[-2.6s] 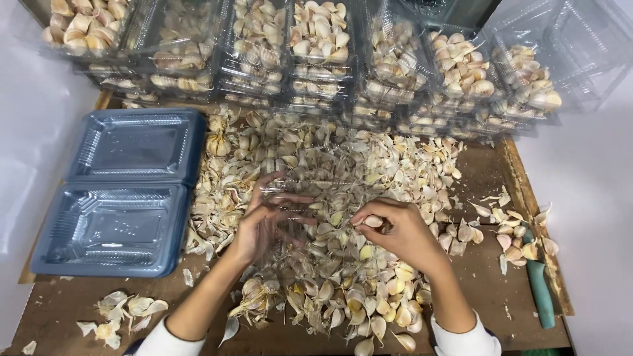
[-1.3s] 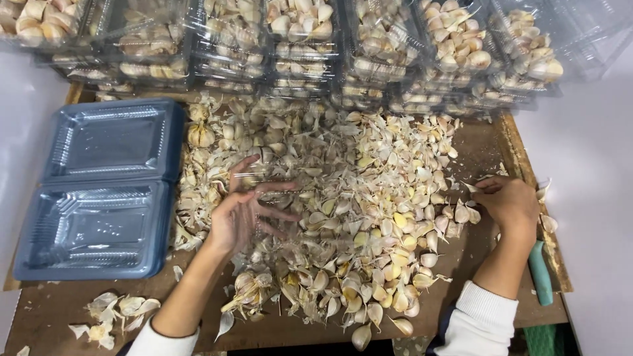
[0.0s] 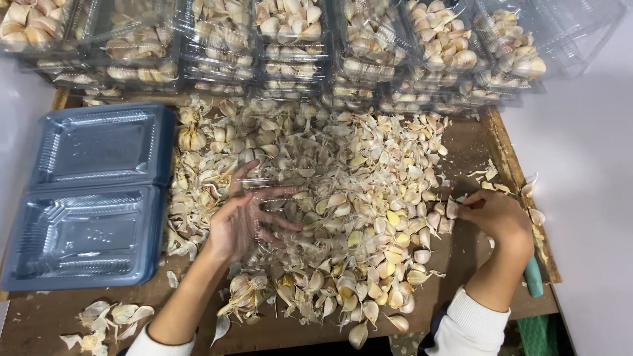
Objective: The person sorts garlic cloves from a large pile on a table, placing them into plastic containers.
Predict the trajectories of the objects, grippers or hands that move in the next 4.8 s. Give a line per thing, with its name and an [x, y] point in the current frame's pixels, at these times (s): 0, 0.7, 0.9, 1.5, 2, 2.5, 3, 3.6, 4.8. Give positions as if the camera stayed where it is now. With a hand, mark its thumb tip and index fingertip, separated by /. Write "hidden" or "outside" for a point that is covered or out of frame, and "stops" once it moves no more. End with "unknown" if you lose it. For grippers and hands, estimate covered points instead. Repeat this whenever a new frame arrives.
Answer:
clear plastic clamshell container: [295, 192] [294, 191] [294, 190] [296, 196] [298, 196] [306, 191] [311, 194] [307, 195] [303, 197]
pointed pale garlic clove: [452, 209] [451, 204] [451, 198] [356, 207] [340, 210] hidden hidden hidden hidden
right hand: [452, 209]/[464, 207] [451, 215]/[457, 209] [448, 208]/[456, 203] [359, 220]/[360, 202] [346, 219]/[347, 204] [442, 209]/[448, 202] [435, 239]/[446, 225] [451, 235]/[454, 220] [424, 205]/[421, 197]

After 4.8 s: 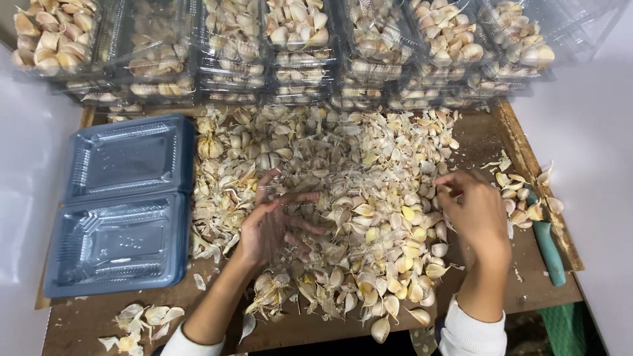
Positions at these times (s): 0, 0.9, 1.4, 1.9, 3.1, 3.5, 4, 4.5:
white garlic clove: hidden [465, 199] [382, 204] [356, 204] hidden hidden hidden hidden
white garlic clove: hidden hidden hidden hidden [390, 178] [348, 198] hidden hidden
right hand: [439, 199]/[435, 190] [451, 210]/[450, 198] [366, 214]/[360, 206] [357, 199]/[353, 190] [391, 190]/[390, 176] [350, 211]/[347, 195] [400, 184]/[396, 174] [446, 207]/[444, 194]

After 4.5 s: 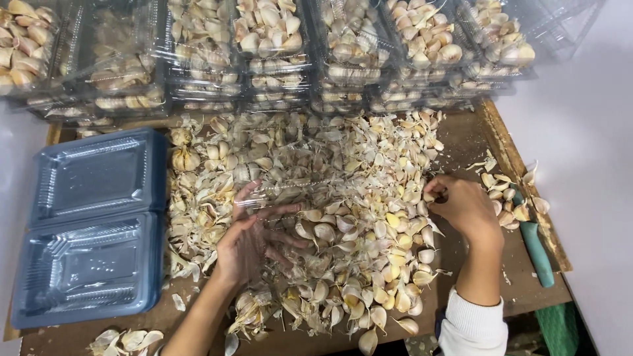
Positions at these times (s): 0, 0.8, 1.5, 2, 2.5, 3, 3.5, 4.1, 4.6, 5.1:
white garlic clove: [429, 196] [396, 187] hidden hidden hidden hidden hidden hidden hidden hidden
pale garlic clove: hidden hidden hidden hidden [421, 208] [422, 208] [394, 208] hidden hidden hidden
pale garlic clove: hidden hidden hidden hidden [425, 235] [425, 235] [425, 235] [425, 235] [419, 240] [411, 220]
right hand: [430, 211]/[427, 197] [389, 196]/[391, 179] [388, 202]/[383, 189] [418, 222]/[420, 207] [435, 202]/[426, 196] [424, 218]/[421, 205] [399, 223]/[402, 209] [406, 217]/[399, 204] [421, 246]/[426, 233] [416, 234]/[404, 216]

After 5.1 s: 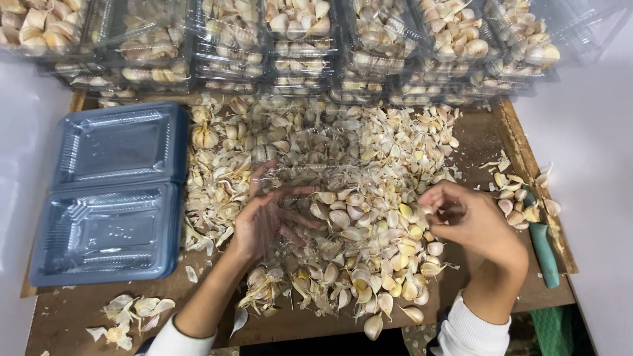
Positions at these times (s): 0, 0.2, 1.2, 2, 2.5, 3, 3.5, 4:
pale garlic clove: [427, 212] [367, 228] hidden hidden hidden hidden hidden hidden
plump pinkish garlic clove: [435, 248] [436, 248] [437, 248] [368, 227] [335, 235] [337, 232] hidden hidden
cream garlic clove: hidden hidden hidden hidden hidden hidden [449, 181] [456, 168]
right hand: [432, 226]/[420, 208] [377, 246]/[364, 224] [431, 261]/[434, 244] [365, 240]/[367, 220] [340, 247]/[339, 234] [343, 240]/[339, 224] [443, 196]/[447, 180] [460, 177]/[464, 158]

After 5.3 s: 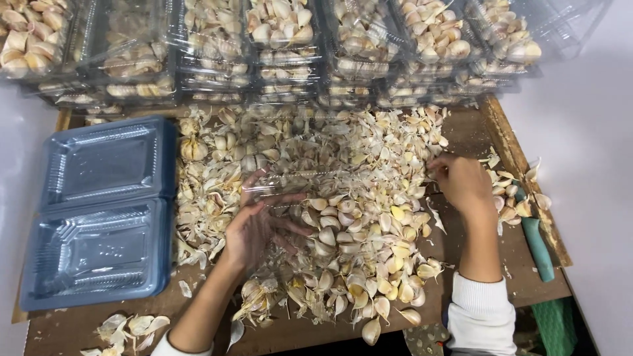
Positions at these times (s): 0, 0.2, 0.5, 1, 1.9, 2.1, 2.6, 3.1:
small white garlic clove: hidden [431, 174] [440, 175] [362, 201] [304, 216] hidden hidden hidden
right hand: [437, 178]/[428, 174] [436, 191]/[429, 180] [438, 184]/[443, 177] [361, 211]/[356, 197] [304, 228]/[312, 223] [315, 219]/[323, 214] [450, 135]/[446, 132] [452, 131]/[449, 123]

